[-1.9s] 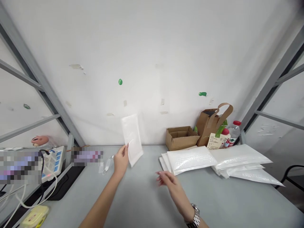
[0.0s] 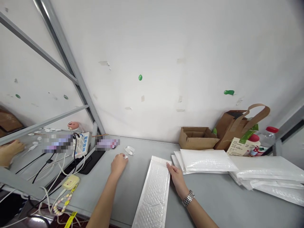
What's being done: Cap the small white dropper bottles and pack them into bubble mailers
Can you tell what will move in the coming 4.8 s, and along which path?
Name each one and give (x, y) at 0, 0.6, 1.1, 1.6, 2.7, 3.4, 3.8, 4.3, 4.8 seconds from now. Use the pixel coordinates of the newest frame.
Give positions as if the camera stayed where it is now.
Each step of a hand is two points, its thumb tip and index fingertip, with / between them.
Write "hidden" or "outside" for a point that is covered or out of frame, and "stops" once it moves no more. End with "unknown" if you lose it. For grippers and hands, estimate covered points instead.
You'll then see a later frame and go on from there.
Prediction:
white bubble mailer: (154, 194) (160, 198) (151, 201) (162, 201) stops
small white dropper bottle: (125, 157) (148, 160) (146, 162) (149, 164) (151, 168) hidden hidden hidden hidden
small white dropper bottle: (129, 151) (129, 151) (129, 151) (129, 151) (129, 151) (129, 152) (130, 154) (146, 154) (155, 163)
left hand: (126, 158)/(126, 157) (151, 161)/(150, 160) (150, 163)/(149, 163) (153, 164)/(151, 165) (155, 170)/(154, 166) (126, 153)/(130, 149) (128, 156)/(130, 155) (150, 157)/(148, 150) (159, 165)/(156, 157)
right hand: (167, 163)/(168, 173) (166, 165)/(167, 160) (159, 171)/(157, 171) (164, 168)/(160, 169) (159, 175)/(161, 177) (160, 175)/(161, 178) (159, 175)/(160, 177) (158, 177)/(158, 177) (158, 176)/(158, 175)

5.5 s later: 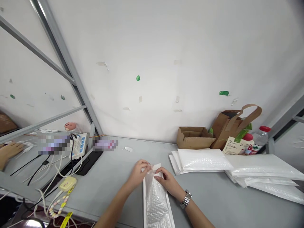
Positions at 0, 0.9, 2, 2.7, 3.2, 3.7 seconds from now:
white bubble mailer: (157, 199) (158, 198) (159, 201) (153, 201) (155, 198) (161, 168)
small white dropper bottle: (128, 149) (141, 150) (158, 167) hidden hidden hidden
left hand: (148, 164)/(148, 167) (141, 153)/(141, 147) (157, 163)/(154, 164) (152, 168)/(150, 169) (154, 166)/(150, 173) (165, 189)/(157, 164)
right hand: (155, 176)/(156, 175) (156, 176)/(157, 173) (157, 172)/(159, 165) (151, 182)/(158, 184) (153, 177)/(161, 181) (169, 172)/(167, 173)

